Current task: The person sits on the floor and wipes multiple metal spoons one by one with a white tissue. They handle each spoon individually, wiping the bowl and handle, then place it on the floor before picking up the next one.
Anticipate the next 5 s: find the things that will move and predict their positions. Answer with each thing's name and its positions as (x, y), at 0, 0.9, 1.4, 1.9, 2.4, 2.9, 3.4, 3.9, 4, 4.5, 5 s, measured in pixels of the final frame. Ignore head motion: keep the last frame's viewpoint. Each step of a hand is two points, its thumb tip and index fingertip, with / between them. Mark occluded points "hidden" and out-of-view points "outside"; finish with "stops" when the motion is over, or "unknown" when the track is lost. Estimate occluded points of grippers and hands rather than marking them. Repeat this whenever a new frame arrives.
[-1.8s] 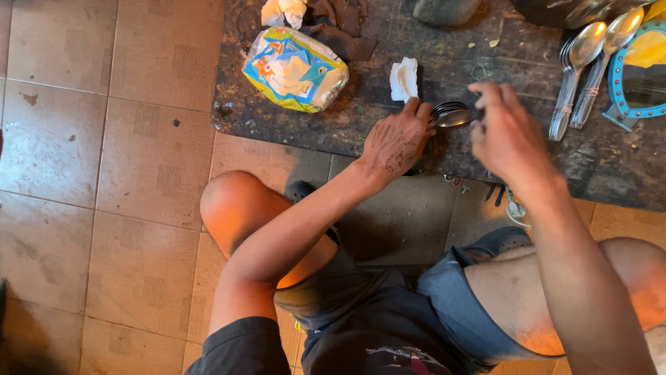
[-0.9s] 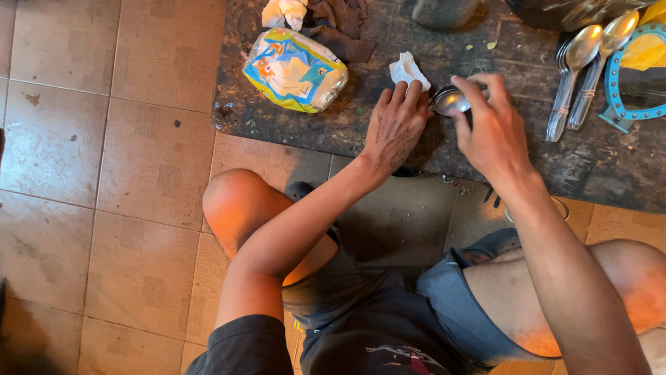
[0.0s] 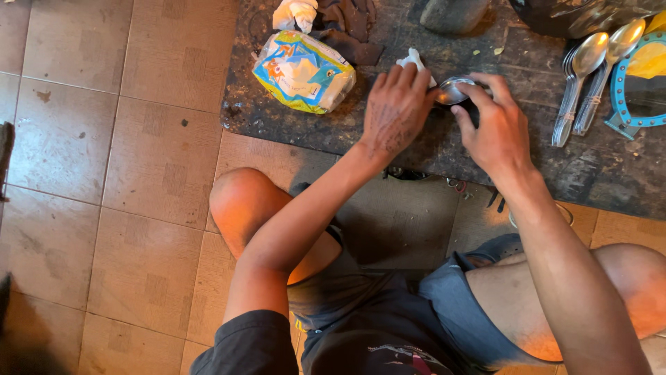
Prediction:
white tissue: (414, 66) (423, 76) (488, 90) (480, 90) (488, 99) (541, 88) (526, 98) (526, 80) (527, 84) (516, 106) (486, 140)
metal spoon: hidden hidden hidden hidden hidden hidden (433, 63) (466, 119) (468, 128) (468, 138) (444, 142)
left hand: (436, 92)/(424, 82) (401, 78)/(416, 58) (455, 101)/(456, 91) (444, 92)/(447, 96) (460, 101)/(458, 110) (400, 92)/(409, 84) (413, 81)/(412, 72) (456, 127)/(453, 120) (460, 135)/(459, 132) (463, 147)/(461, 135) (426, 142)/(433, 129)
right hand: (456, 111)/(461, 86) (449, 120)/(462, 87) (471, 104)/(490, 69) (481, 101)/(489, 76) (489, 103)/(492, 103) (543, 91)/(546, 87) (525, 100)/(527, 100) (524, 98)/(511, 91) (504, 102)/(526, 96) (496, 108)/(506, 103) (481, 139)/(471, 137)

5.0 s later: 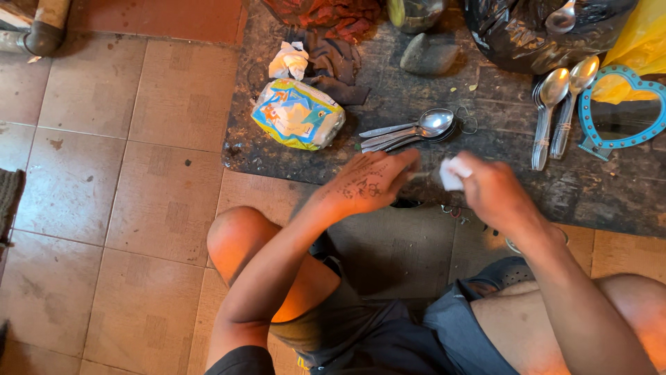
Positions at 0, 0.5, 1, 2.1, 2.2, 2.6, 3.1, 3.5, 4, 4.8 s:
white tissue: (455, 173) (492, 142) (476, 175) (437, 222) (463, 196) (525, 156) (506, 140) (491, 152) (448, 181) (445, 182)
metal spoon: (425, 174) (457, 177) (430, 185) (415, 216) (422, 207) (473, 193) (496, 162) (521, 165) (469, 177) (445, 141)
left hand: (408, 175)/(412, 163) (462, 181)/(461, 176) (428, 194)/(436, 175) (419, 210)/(424, 211) (419, 194)/(427, 187) (451, 169)/(453, 159) (481, 164)/(481, 165) (458, 150)/(462, 121) (437, 118)/(445, 128) (399, 93)/(408, 98)
right hand: (459, 170)/(450, 168) (494, 141)/(482, 146) (471, 174)/(473, 181) (444, 222)/(439, 217) (474, 199)/(469, 192) (526, 141)/(521, 148) (512, 135)/(482, 146) (492, 149)/(471, 156) (447, 173)/(442, 190) (443, 177)/(427, 170)

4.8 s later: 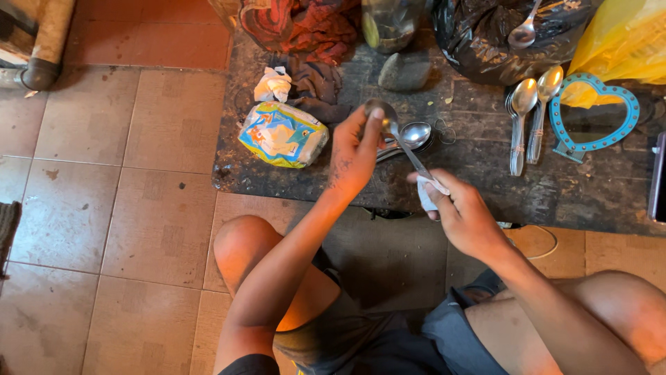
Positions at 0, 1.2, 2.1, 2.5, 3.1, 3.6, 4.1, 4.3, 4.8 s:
white tissue: (430, 192) (481, 197) (466, 186) (455, 183) (467, 155) (453, 165) (455, 165) (448, 165) (444, 165)
metal spoon: (406, 151) (479, 157) (464, 143) stops
metal spoon: hidden hidden (389, 135) (390, 131) (400, 110) (420, 153) (419, 160) (415, 159) (414, 156)
left hand: (381, 111)/(390, 115) (376, 143)/(377, 139) (384, 139)/(379, 136) (387, 135)/(384, 132) (404, 121)/(400, 125) (438, 171)/(437, 173) (448, 187)/(437, 172) (441, 175)/(435, 166) (430, 165)/(437, 165)
right hand: (427, 187)/(412, 182) (494, 185)/(504, 194) (467, 184)/(481, 179) (459, 182)/(469, 175) (473, 151)/(466, 149) (457, 158)/(459, 148) (458, 156)/(451, 150) (456, 163)/(453, 152) (459, 174)/(457, 152)

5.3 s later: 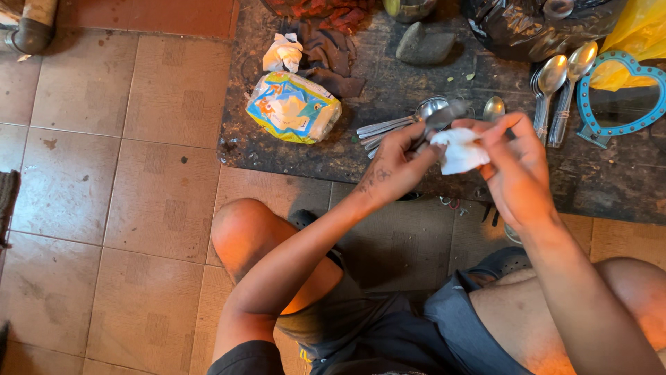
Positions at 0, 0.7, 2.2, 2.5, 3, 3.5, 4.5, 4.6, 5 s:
white tissue: (460, 150) (479, 138) (471, 158) (467, 185) (470, 149) (471, 170) (458, 184) (472, 174) (472, 166)
metal spoon: (426, 136) (435, 129) (449, 166) (444, 178) (463, 157) (448, 174) (431, 186) (441, 183) (460, 178)
left hand: (442, 147)/(447, 142) (441, 140)/(442, 145) (451, 171)/(443, 186) (444, 183)/(436, 190) (461, 166)/(462, 185) (446, 181)/(438, 188) (427, 191)/(423, 203) (440, 190)/(438, 204) (463, 184)/(466, 196)
right hand: (489, 137)/(489, 128) (482, 135)/(484, 137) (466, 153)/(472, 151) (467, 177)/(475, 173) (473, 143)/(461, 151) (466, 167)/(467, 168) (460, 184)/(461, 185) (471, 169)/(470, 175) (468, 161)/(463, 162)

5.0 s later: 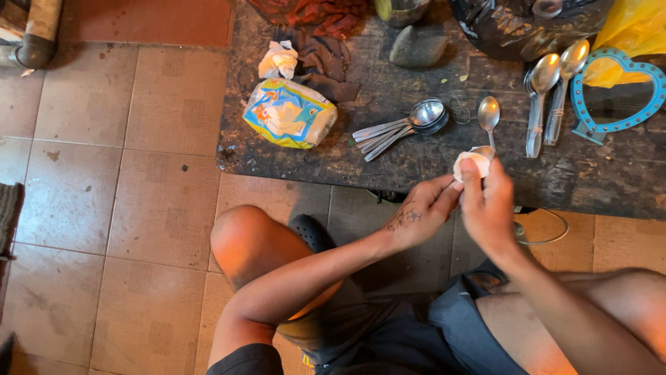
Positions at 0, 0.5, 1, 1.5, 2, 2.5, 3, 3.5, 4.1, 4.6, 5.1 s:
white tissue: (470, 167) (447, 209) (455, 204) (464, 197) (516, 166) (493, 159) (469, 168) (434, 179) (443, 180) (445, 173) (449, 186)
metal spoon: (458, 179) (426, 206) (425, 238) (445, 200) (472, 176) (478, 164) (453, 171) (419, 159) (413, 148) (431, 159) (414, 144)
left hand: (462, 185)/(465, 197) (417, 215)/(420, 214) (413, 248)/(413, 244) (442, 205)/(433, 204) (468, 184)/(468, 197) (481, 178)/(483, 184) (453, 156)/(466, 148) (402, 116)/(417, 110) (384, 102)/(400, 93) (422, 121)/(431, 117) (382, 94)/(397, 89)
right hand: (466, 161)/(461, 163) (458, 212)/(449, 209) (444, 250)/(440, 252) (478, 203)/(468, 189) (518, 156)/(517, 162) (494, 152)/(476, 161) (458, 167)/(455, 177) (431, 173)/(430, 184) (438, 178)/(433, 188) (442, 171)/(435, 180) (446, 183)/(447, 198)

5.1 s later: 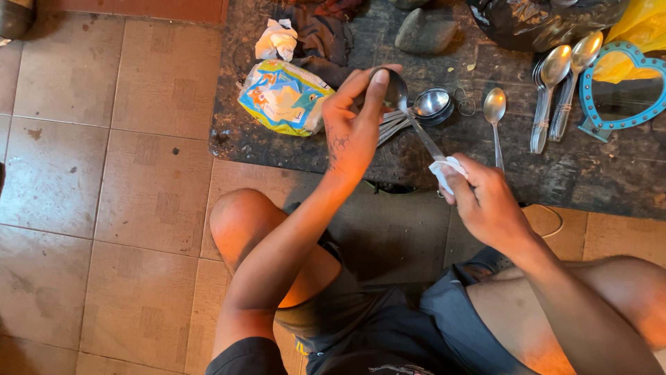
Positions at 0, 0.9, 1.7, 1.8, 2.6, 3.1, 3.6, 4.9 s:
white tissue: (447, 173) (503, 176) (497, 147) (490, 149) (507, 136) (513, 134) (512, 138) (497, 145)
metal spoon: (417, 127) (492, 135) (489, 121) stops
metal spoon: hidden hidden (420, 88) (439, 98) (475, 147) (474, 151) (480, 161) (470, 160)
left hand: (382, 77)/(397, 71) (376, 126)/(382, 116) (406, 105)/(402, 100) (434, 122)/(425, 115) (463, 160)/(461, 158) (461, 165)/(454, 167) (470, 173)/(468, 186) (467, 170)/(459, 182)
right hand: (444, 170)/(445, 185) (508, 173)/(509, 178) (491, 151)/(494, 142) (483, 151)/(484, 140) (504, 142)/(487, 128) (501, 129)/(511, 131) (507, 129)/(485, 132) (495, 135)/(479, 147)

